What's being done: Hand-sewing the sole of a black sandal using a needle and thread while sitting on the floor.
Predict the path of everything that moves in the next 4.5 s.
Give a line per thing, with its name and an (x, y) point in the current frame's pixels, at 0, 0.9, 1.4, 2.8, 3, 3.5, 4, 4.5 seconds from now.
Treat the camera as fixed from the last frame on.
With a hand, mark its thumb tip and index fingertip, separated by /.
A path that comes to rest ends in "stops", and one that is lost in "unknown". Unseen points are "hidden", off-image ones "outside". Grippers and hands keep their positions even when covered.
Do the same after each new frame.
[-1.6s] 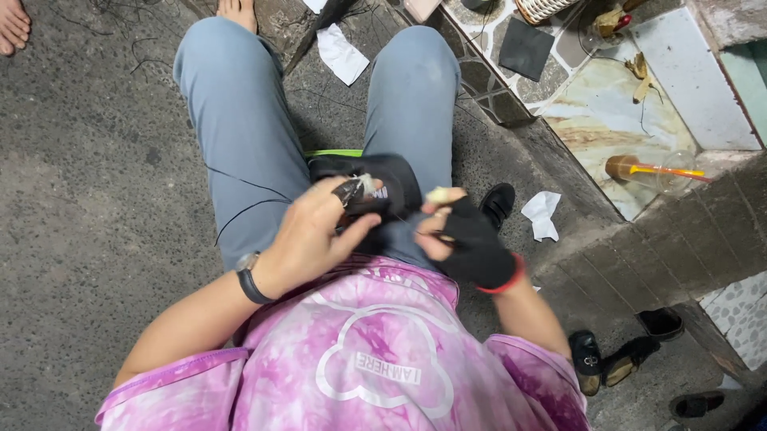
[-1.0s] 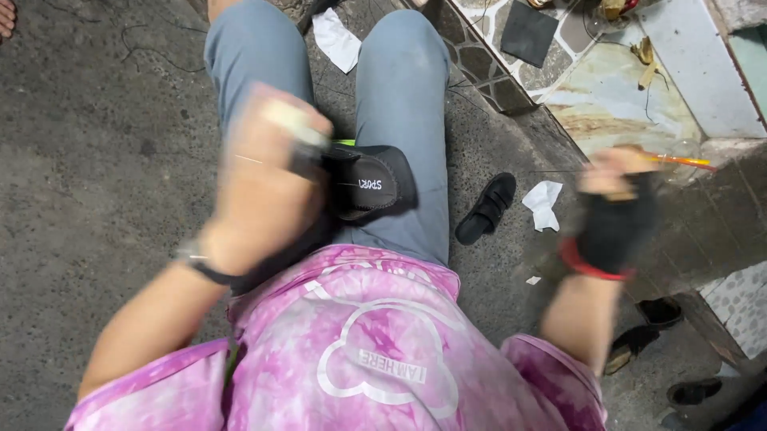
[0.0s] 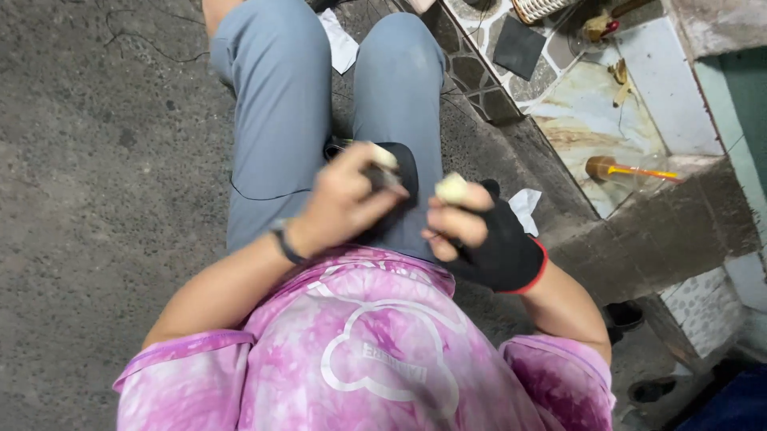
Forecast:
black sandal: (389, 174) (390, 172) (385, 183) (362, 168) (359, 163) (370, 178) (377, 180) (367, 183)
wooden-handled sewing awl: (446, 237) (451, 199) (445, 200) (480, 210) (442, 212) (457, 230) (446, 207) (415, 190)
black sewing thread: (270, 198) (291, 150) (287, 188) (274, 188) (273, 184) (246, 189) (266, 153) (234, 161)
left hand: (407, 193)/(368, 203) (405, 211)/(384, 185) (161, 124)/(107, 162) (402, 198)/(396, 178) (394, 202)/(379, 167) (373, 215)/(340, 203) (359, 196)/(343, 194) (349, 134)/(360, 154)
right hand: (429, 236)/(423, 215) (455, 213)/(428, 183) (447, 209)/(431, 182) (498, 241)/(490, 214) (417, 217)/(417, 198) (458, 220)/(443, 203) (418, 223)/(421, 174) (416, 183)/(398, 165)

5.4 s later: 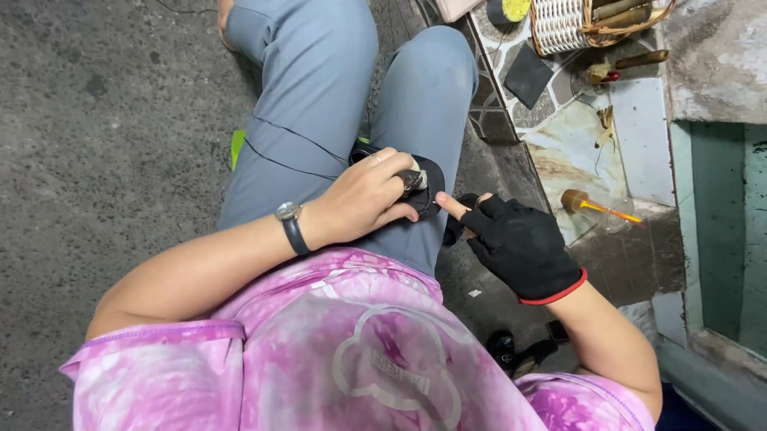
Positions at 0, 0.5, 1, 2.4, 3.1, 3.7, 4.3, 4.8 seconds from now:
black sandal: (413, 177) (407, 176) (410, 181) (397, 190) (402, 194) (411, 181) (428, 105) (419, 107)
wooden-handled sewing awl: (455, 211) (448, 212) (433, 209) (653, 192) (449, 217) (484, 191) (516, 200) (508, 198)
black sewing thread: (300, 138) (290, 144) (297, 142) (322, 137) (352, 137) (381, 137) (347, 120) (318, 164)
left hand: (424, 216)/(390, 198) (430, 222)/(404, 213) (405, 210)/(403, 184) (265, 80)/(253, 59) (408, 136)/(409, 168) (394, 170)/(383, 102) (367, 134)/(342, 38) (369, 131)/(340, 63)
right hand: (469, 223)/(444, 188) (451, 220)/(441, 195) (439, 221)/(433, 198) (576, 188)/(582, 168) (455, 215)/(434, 184) (457, 193)/(457, 162) (495, 188)/(507, 157) (489, 187)/(498, 164)

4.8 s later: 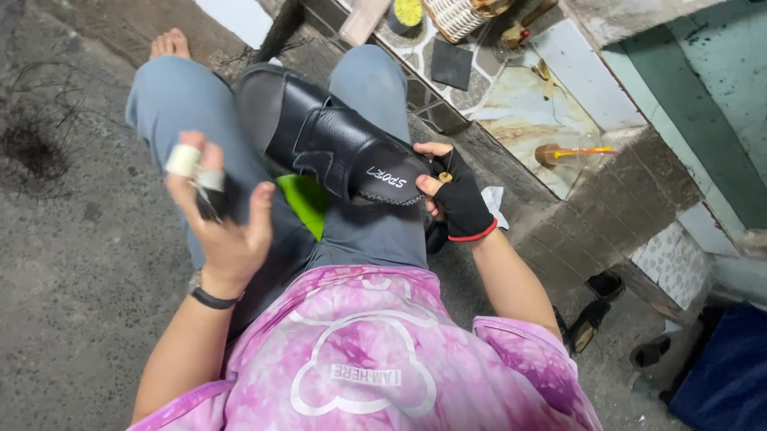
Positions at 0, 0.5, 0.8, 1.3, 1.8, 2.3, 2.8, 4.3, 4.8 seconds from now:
black sandal: (333, 138) (320, 174) (320, 177) (334, 193) (329, 189) (344, 181) (349, 180) (346, 186) (324, 183)
wooden-handled sewing awl: (445, 177) (404, 192) (386, 194) (440, 239) (389, 209) (384, 211) (398, 209) (386, 220) (424, 215)
black sewing thread: (252, 225) (242, 271) (232, 263) (286, 190) (229, 215) (245, 216) (250, 242) (246, 246) (255, 249)
left hand: (275, 181)/(216, 144) (378, 224)/(368, 210) (356, 228)/(351, 217) (293, 187)/(281, 201) (339, 230)/(309, 233) (365, 220)/(335, 209) (352, 209)/(357, 204) (352, 219)/(358, 209) (365, 216)/(356, 196)
right hand: (421, 176)/(423, 152) (373, 197)/(379, 175) (363, 206)/(362, 176) (415, 254)/(422, 221) (403, 226)/(369, 201) (391, 216)/(374, 194) (401, 214)/(386, 191) (390, 226)/(378, 207) (452, 230)/(415, 196)

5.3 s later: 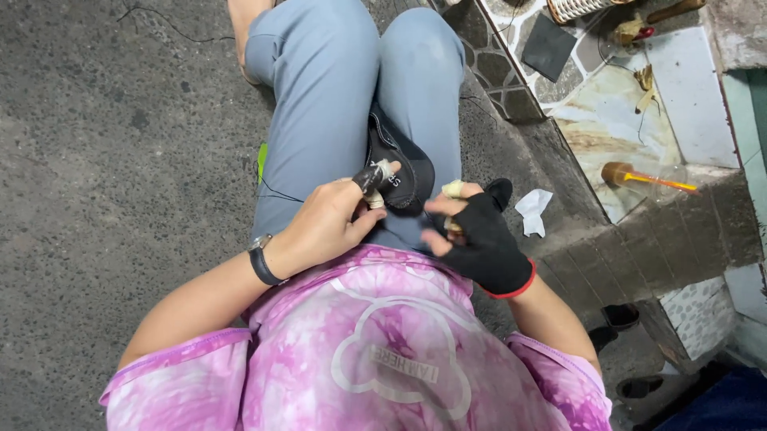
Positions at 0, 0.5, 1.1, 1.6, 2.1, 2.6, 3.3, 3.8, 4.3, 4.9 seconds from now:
black sandal: (401, 162) (404, 153) (421, 154) (410, 159) (403, 159) (401, 159) (406, 162) (408, 164) (408, 164) (399, 180)
wooden-handled sewing awl: (451, 227) (457, 219) (470, 200) (432, 213) (436, 206) (433, 207) (440, 210) (426, 217) (664, 186) (438, 201)
black sewing thread: (282, 195) (293, 192) (299, 185) (290, 185) (288, 189) (288, 187) (289, 187) (290, 194) (315, 147) (273, 165)
left hand: (390, 216)/(384, 211) (421, 214)/(395, 201) (410, 209)/(409, 204) (401, 196)/(395, 192) (400, 200)/(384, 197) (400, 201)/(391, 191) (400, 203)/(390, 189) (410, 238)/(425, 168) (254, 100)/(241, 87) (382, 139)/(386, 164)
right hand: (423, 233)/(424, 208) (435, 212)/(436, 211) (455, 203)/(448, 203) (420, 214)/(432, 188) (432, 204)/(437, 187) (429, 203)/(436, 187) (427, 213)/(433, 192) (419, 213)/(414, 206) (651, 167)/(664, 150) (440, 194)/(419, 174)

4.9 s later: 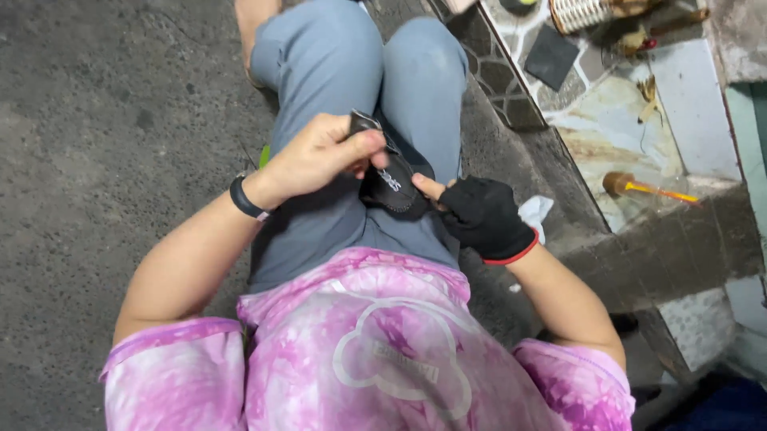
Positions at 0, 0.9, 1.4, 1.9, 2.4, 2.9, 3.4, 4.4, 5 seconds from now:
black sandal: (398, 177) (377, 157) (349, 164) (390, 161) (393, 156) (393, 160) stops
wooden-handled sewing awl: (436, 201) (437, 200) (433, 211) (427, 206) (495, 234) (421, 210) (501, 205) (430, 198) (420, 197)
black sewing thread: (270, 162) (305, 148) (297, 163) (299, 155) (302, 173) (291, 173) (447, 181) (304, 160) (298, 164)
left hand: (381, 137)/(385, 162) (411, 206)/(377, 196) (395, 231)/(399, 232) (382, 188)/(393, 184) (418, 202)/(410, 192) (405, 217)/(410, 169) (355, 179)/(371, 123) (150, 70)/(135, 45) (407, 216)/(401, 178)
right hand: (439, 194)/(417, 173) (456, 220)/(427, 184) (435, 222)/(430, 188) (428, 213)/(422, 185) (508, 260)/(498, 232) (402, 214)/(399, 207) (464, 216)/(469, 176) (447, 212)/(418, 184) (439, 219)/(418, 186)

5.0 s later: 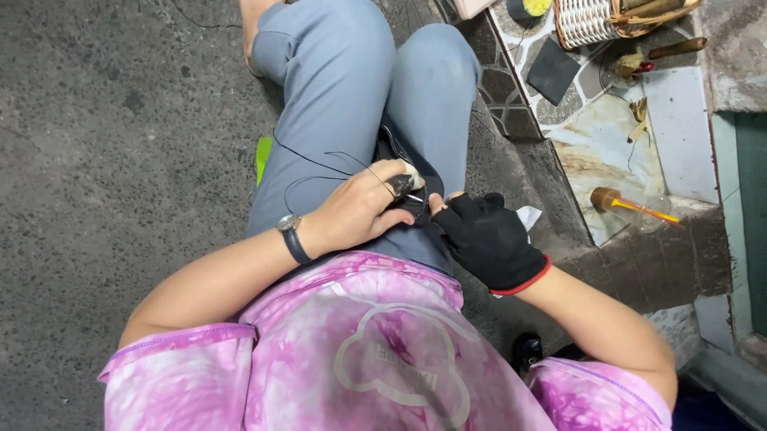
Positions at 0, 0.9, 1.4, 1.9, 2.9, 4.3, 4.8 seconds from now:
black sandal: (410, 168) (390, 166) (400, 159) (397, 154) (413, 156) (410, 165) (401, 169)
wooden-handled sewing awl: (429, 204) (438, 235) (427, 227) (424, 228) (415, 229) (434, 229) (465, 234)
black sewing thread: (312, 162) (307, 182) (313, 166) (318, 169) (316, 159) (255, 181) (333, 155)
left hand: (417, 222)/(414, 184) (413, 234)/(392, 246) (399, 216)/(404, 202) (427, 226)/(427, 209) (394, 244)/(406, 176) (407, 181)/(414, 206) (231, 114)/(207, 101)
right hand: (447, 228)/(429, 193) (434, 238)/(436, 213) (422, 235)/(423, 206) (461, 260)/(453, 228) (414, 232)/(405, 225) (430, 229)/(419, 203) (452, 249)/(436, 225)

